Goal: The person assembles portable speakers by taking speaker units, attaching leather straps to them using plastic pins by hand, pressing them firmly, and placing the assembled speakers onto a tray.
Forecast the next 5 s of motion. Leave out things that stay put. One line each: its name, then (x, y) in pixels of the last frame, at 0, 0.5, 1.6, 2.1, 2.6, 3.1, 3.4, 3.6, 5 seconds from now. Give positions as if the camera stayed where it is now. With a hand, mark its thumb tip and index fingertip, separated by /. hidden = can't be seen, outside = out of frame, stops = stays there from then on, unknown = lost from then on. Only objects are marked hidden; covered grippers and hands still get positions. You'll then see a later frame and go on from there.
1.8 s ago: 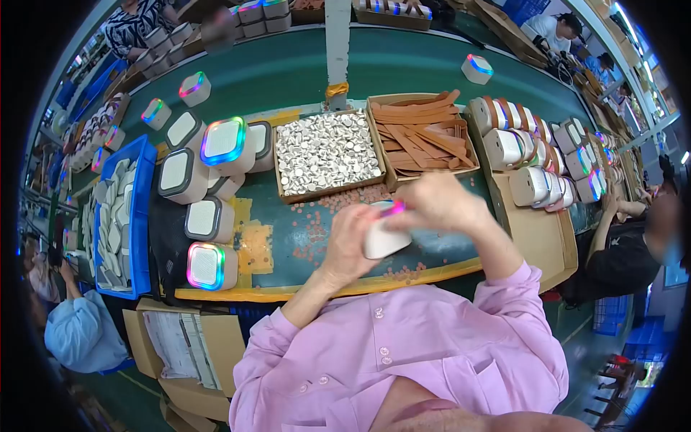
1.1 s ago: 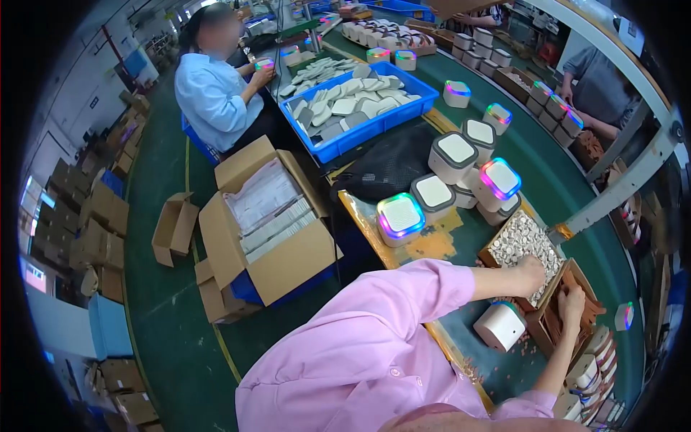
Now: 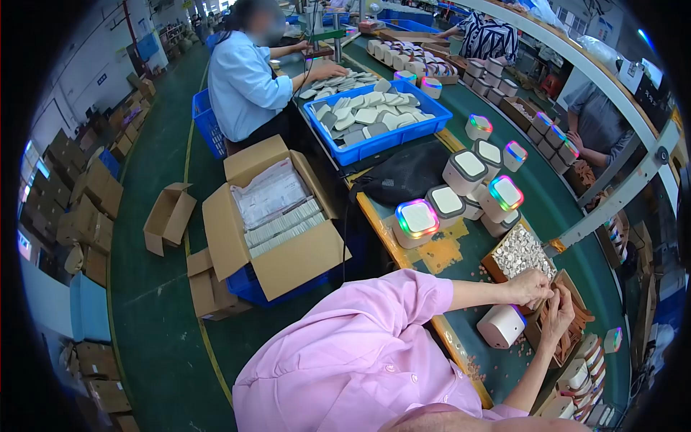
white speaker with LED ring: (501, 326) (501, 326) (501, 326) (508, 329) (514, 336) (513, 335) (511, 333) (509, 323) (510, 321)
brown leather strap: (555, 302) (544, 309) (524, 314) hidden hidden hidden (514, 353) (518, 330) (497, 322)
small white plastic pin: (550, 292) hidden hidden hidden hidden hidden (510, 337) (509, 316) hidden
left hand: (550, 292)/(539, 298) (539, 299)/(538, 304) (524, 305)/(520, 307) (495, 346)/(518, 314) (511, 347)/(520, 329) (502, 349)/(528, 325) (499, 345)/(525, 321) (506, 340)/(518, 307) (482, 324)/(519, 296)
right hand: (557, 291)/(558, 286) (546, 303)/(548, 295) (523, 307)/(523, 314) (517, 332)/(516, 349) (518, 342)/(518, 356) (516, 337)/(522, 355) (512, 336)/(509, 349) (514, 343)/(528, 323) (530, 287)/(533, 284)

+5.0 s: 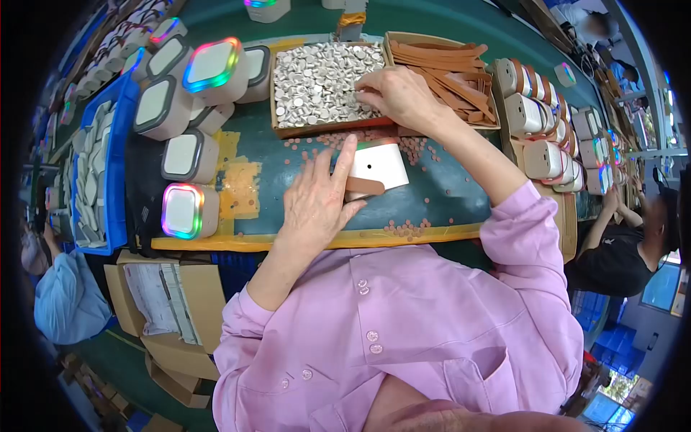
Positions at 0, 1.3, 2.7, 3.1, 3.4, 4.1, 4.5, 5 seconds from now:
white speaker with LED ring: (378, 167) (384, 167) (413, 173) (416, 174) (411, 176) (401, 206) (408, 201) (420, 191)
brown leather strap: (364, 187) (376, 172) (415, 204) (414, 196) (397, 187) hidden hidden (452, 177)
small white plastic pin: hidden (395, 167) (426, 201) (425, 186) (410, 174) hidden hidden (431, 169)
left hand: (354, 201)/(352, 137) (381, 174)/(381, 169) (421, 198)/(427, 169) (418, 193)/(430, 157) (414, 200)/(401, 150) (408, 217)/(400, 159) (412, 211)/(412, 157) (431, 218)/(413, 151)
right hand: (361, 98)/(363, 89) (400, 173)/(402, 166) (426, 201)/(435, 196) (422, 186)/(440, 195) (441, 181)/(434, 173) (390, 237)/(372, 184) (397, 224)/(386, 176) (433, 215)/(447, 152)

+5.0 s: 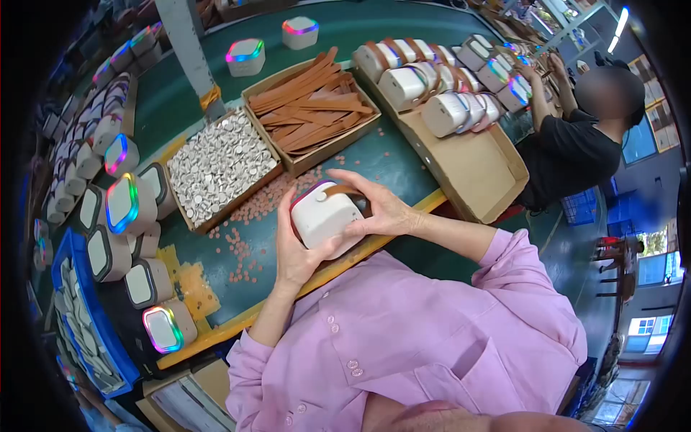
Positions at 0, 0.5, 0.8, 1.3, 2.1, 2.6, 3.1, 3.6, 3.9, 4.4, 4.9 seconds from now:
white speaker with LED ring: (326, 219) (421, 119) stops
white speaker with LED ring: (245, 57) (245, 57) (245, 57) (264, 47) (270, 147) (288, 229) (294, 237) stops
brown leather strap: (345, 191) hidden hidden hidden (441, 110) stops
brown leather strap: hidden hidden hidden hidden hidden hidden hidden hidden (272, 128) (275, 138) (280, 157)
left hand: (344, 238)/(302, 189) outside outside/(365, 420) (117, 168)/(171, 41) (281, 206)/(262, 151) (301, 254)/(274, 210) (261, 167)/(255, 164) (265, 160)/(262, 163) (262, 158)/(258, 158) (265, 153)/(259, 153) (279, 175)/(273, 175)
right hand: (345, 234)/(330, 172) (421, 115)/(434, 89) (339, 59)/(338, 35) (265, 58)/(264, 29) (289, 158)/(263, 109) (292, 189)/(279, 181) (271, 120)/(264, 115) (268, 94)/(260, 95) (257, 111)/(250, 101) (273, 126)/(266, 125) (283, 153)/(272, 147)

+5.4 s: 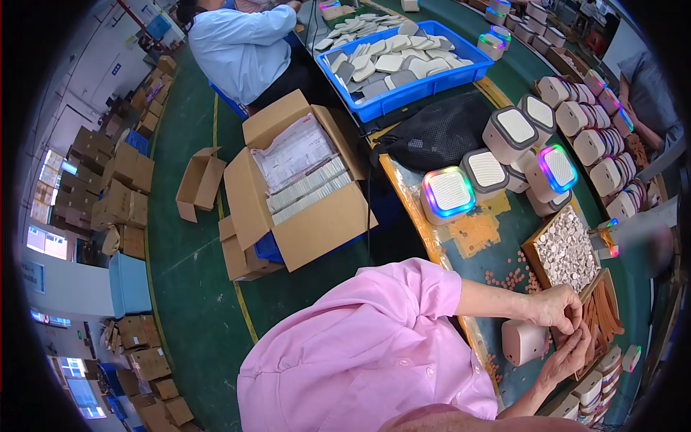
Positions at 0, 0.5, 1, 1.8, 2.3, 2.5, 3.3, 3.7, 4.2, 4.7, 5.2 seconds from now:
white speaker with LED ring: (525, 341) (525, 341) (533, 352) (537, 357) (540, 351) (542, 356) (535, 345) (540, 346) stops
brown leather strap: (572, 324) (561, 338) (534, 372) (542, 355) (546, 344) (542, 352) (527, 345) (515, 328) (532, 331) (545, 338) (532, 342)
small white plastic pin: hidden (556, 328) (534, 360) (529, 355) hidden hidden hidden hidden hidden hidden hidden
left hand: (567, 332)/(569, 329) (553, 326)/(565, 320) (514, 362)/(550, 345) (518, 364)/(553, 351) (529, 359)/(545, 318) (518, 369)/(556, 335) (514, 359)/(548, 324) (500, 332)/(543, 307) (531, 347)/(544, 335) (541, 341)/(544, 338) (531, 348)/(539, 343)
right hand: (580, 330)/(578, 320) (550, 329)/(558, 330) (535, 358)/(529, 372) (533, 357)/(528, 372) (528, 358)/(561, 339) (519, 361)/(565, 340) (513, 347)/(542, 320) (570, 292)/(571, 294) (566, 294)/(569, 293) (549, 353)/(552, 353) (539, 350)/(545, 348)

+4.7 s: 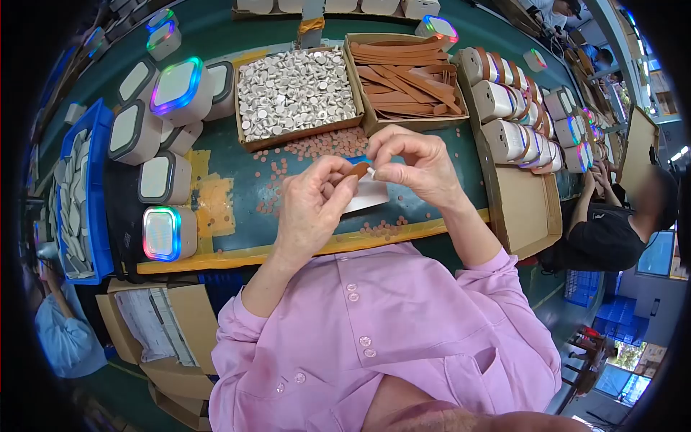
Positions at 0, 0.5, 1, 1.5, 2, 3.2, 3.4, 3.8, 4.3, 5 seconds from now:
white speaker with LED ring: (364, 188) (364, 188) (366, 190) (392, 182) (390, 179) (398, 184) (400, 180) (410, 182) (408, 185) (391, 156)
brown leather strap: (354, 173) (344, 195) (361, 211) (399, 195) (392, 179) (400, 207) (409, 202) (412, 187) hidden hidden
small white plastic pin: (370, 172) (364, 183) (378, 215) (403, 207) (396, 187) (405, 213) (412, 212) (412, 188) hidden hidden
left hand: (354, 181)/(353, 174) (357, 197)/(356, 185) (370, 213)/(363, 179) (397, 205)/(401, 171) (383, 196)/(386, 151) (400, 212)/(405, 181) (403, 206)/(412, 178) (398, 198)/(406, 158) (406, 215)/(408, 143) (390, 183)/(390, 127)
right hand: (376, 176)/(380, 170) (365, 189)/(368, 177) (382, 218)/(385, 211) (405, 209)/(411, 199) (396, 187)/(413, 194) (409, 217)/(415, 209) (413, 214)/(424, 207) (409, 188)/(423, 200) (393, 218)/(392, 146) (376, 199)/(369, 142)

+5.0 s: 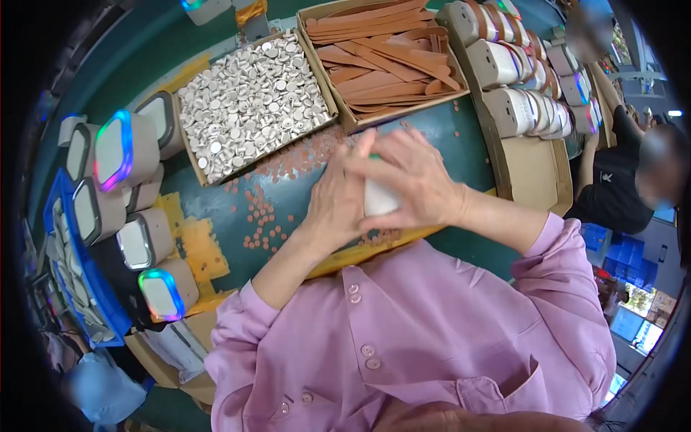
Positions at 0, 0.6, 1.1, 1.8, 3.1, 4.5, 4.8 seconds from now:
white speaker with LED ring: (379, 188) (409, 182) (576, 170) hidden (563, 165) stops
white speaker with LED ring: (507, 9) (507, 9) (507, 9) (521, 17) (366, 222) (337, 224) (337, 224)
brown leather strap: hidden (466, 187) (630, 191) hidden (622, 217) hidden hidden
brown leather strap: hidden hidden hidden hidden hidden (333, 93) (332, 124)
left hand: (383, 194)/(372, 132) (403, 208)/(391, 139) (489, 219)/(496, 149) (450, 176)/(458, 155) (379, 261)/(380, 202) (298, 107)/(292, 103) (308, 126)/(305, 117)
right hand: (369, 224)/(349, 162) (468, 128)/(459, 159) (571, 167)/(591, 133) (528, 10)/(536, 7) (425, 246)/(353, 202) (326, 64)/(315, 60) (313, 97)/(301, 87)

